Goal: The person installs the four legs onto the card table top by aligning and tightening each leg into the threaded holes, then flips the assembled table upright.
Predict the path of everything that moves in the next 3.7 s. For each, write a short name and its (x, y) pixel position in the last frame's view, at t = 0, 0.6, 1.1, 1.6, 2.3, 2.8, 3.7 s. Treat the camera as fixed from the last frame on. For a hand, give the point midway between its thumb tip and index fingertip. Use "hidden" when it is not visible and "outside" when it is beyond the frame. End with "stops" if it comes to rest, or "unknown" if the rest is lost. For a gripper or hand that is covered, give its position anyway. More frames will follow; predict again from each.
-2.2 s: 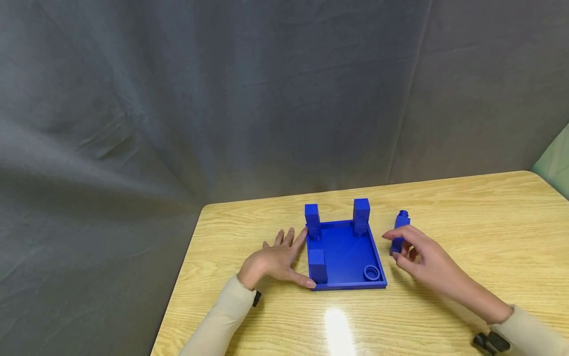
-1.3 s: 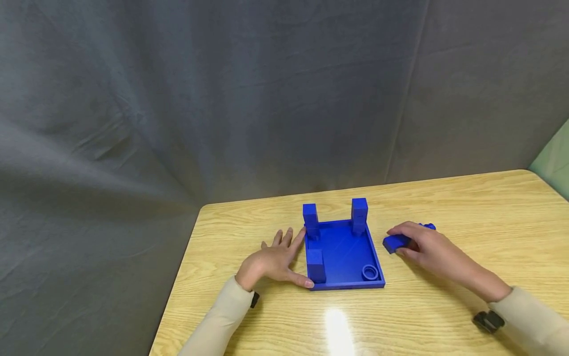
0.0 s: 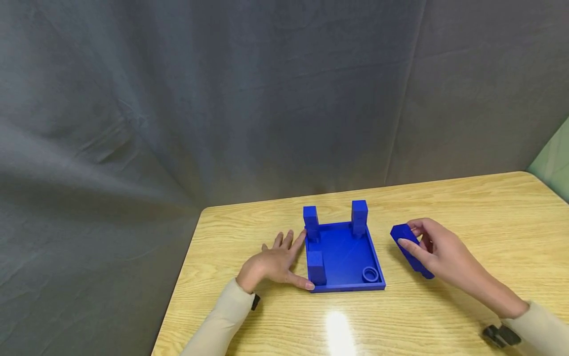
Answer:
blue square table leg: (412, 250) (404, 248) (396, 248) (385, 255) (376, 259) (375, 261) (371, 264)
right hand: (410, 236) (411, 237) (407, 240) (398, 245) (386, 253) (383, 258) (379, 263)

